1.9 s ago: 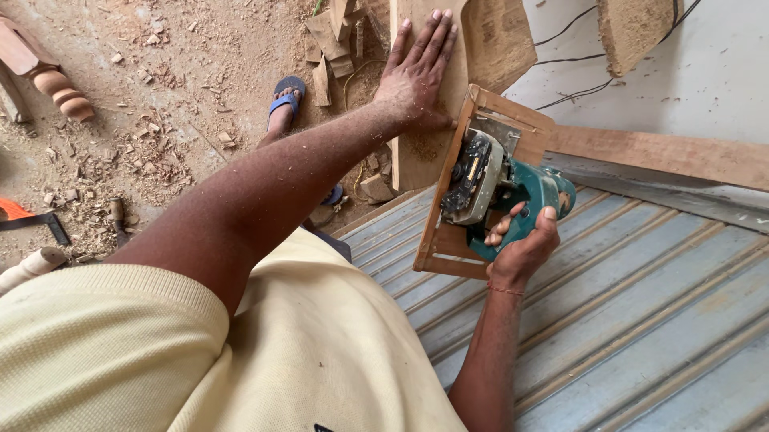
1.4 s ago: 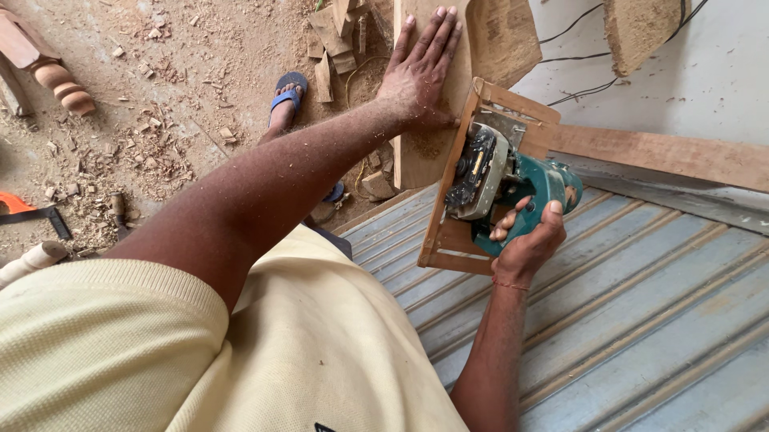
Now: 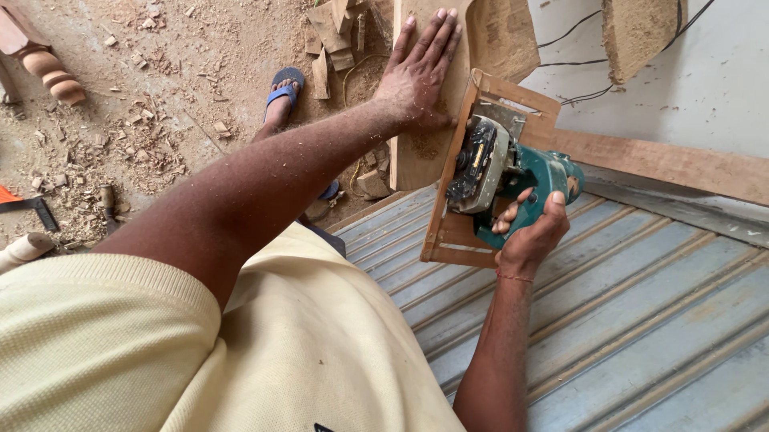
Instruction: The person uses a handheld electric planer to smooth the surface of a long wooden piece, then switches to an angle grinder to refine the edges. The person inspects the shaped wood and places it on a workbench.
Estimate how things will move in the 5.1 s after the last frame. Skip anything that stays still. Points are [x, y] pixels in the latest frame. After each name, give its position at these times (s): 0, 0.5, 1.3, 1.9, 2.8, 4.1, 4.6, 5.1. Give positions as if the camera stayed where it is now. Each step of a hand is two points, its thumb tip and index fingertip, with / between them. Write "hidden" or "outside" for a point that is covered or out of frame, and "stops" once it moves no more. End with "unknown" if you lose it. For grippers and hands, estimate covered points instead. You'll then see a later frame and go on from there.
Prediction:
teal power saw with wooden guide base: [503, 175] [514, 162] [544, 223] [522, 234] [449, 242] [341, 155] [351, 150] [359, 146]
left hand: [453, 123]/[456, 26] [457, 87]/[455, 24] outside [485, 27]/[484, 16] outside outside unknown
right hand: [563, 196]/[524, 198] [570, 178]/[532, 182] [581, 241]/[554, 224] [551, 252]/[531, 235] [484, 279]/[465, 250] [354, 210]/[334, 185] [365, 205]/[344, 182] [377, 200]/[354, 180]

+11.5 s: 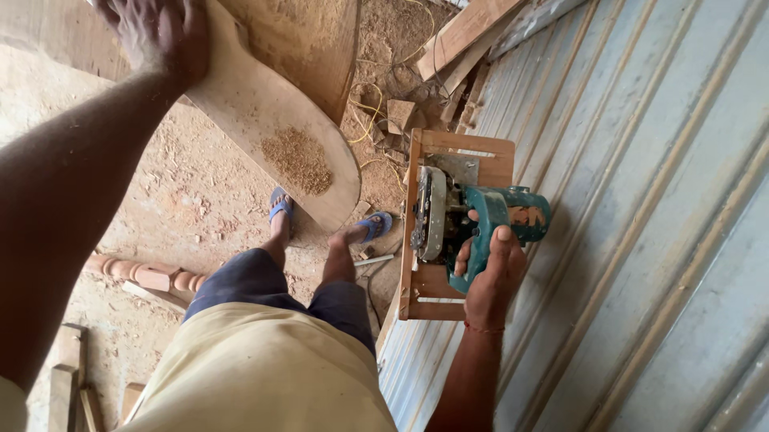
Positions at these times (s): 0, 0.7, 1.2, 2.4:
teal power saw with wooden guide base: [461, 221] [431, 255] [368, 303] [318, 291]
right hand: [510, 226]/[475, 215] [487, 281]/[457, 254] [417, 356]/[396, 310] [359, 357]/[334, 328]

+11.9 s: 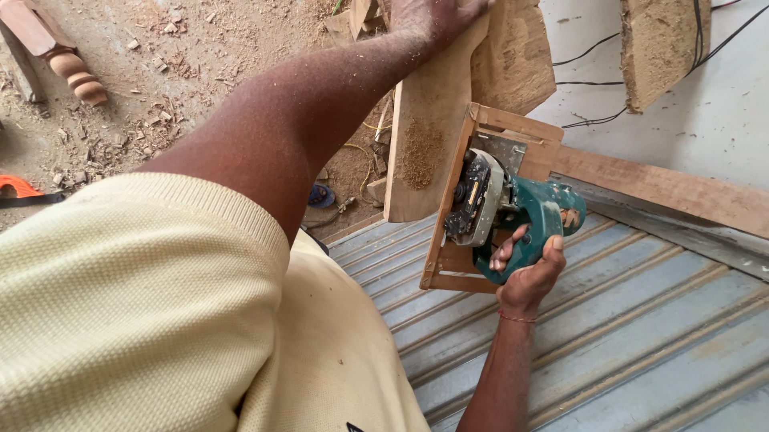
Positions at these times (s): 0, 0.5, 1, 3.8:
teal power saw with wooden guide base: [502, 206] [485, 238] [449, 256] [474, 191]
right hand: [563, 241]/[519, 234] [533, 269]/[498, 241] [474, 286]/[454, 258] [525, 214]/[489, 201]

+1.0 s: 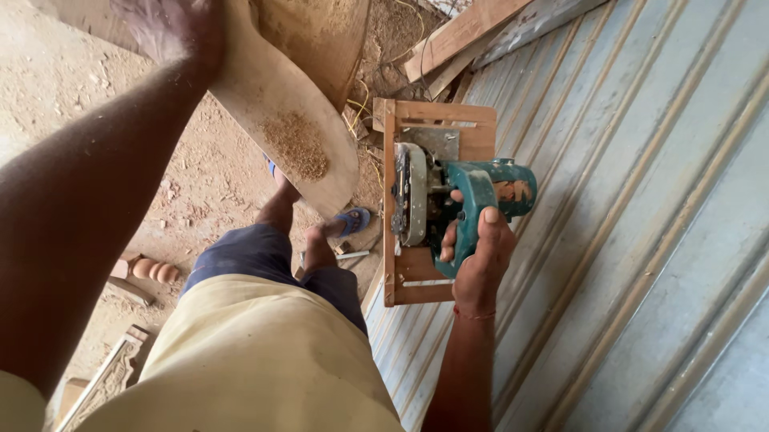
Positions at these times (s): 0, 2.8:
teal power saw with wooden guide base: [445, 199] [399, 116]
right hand: [492, 210]/[459, 195] [462, 90]/[429, 110]

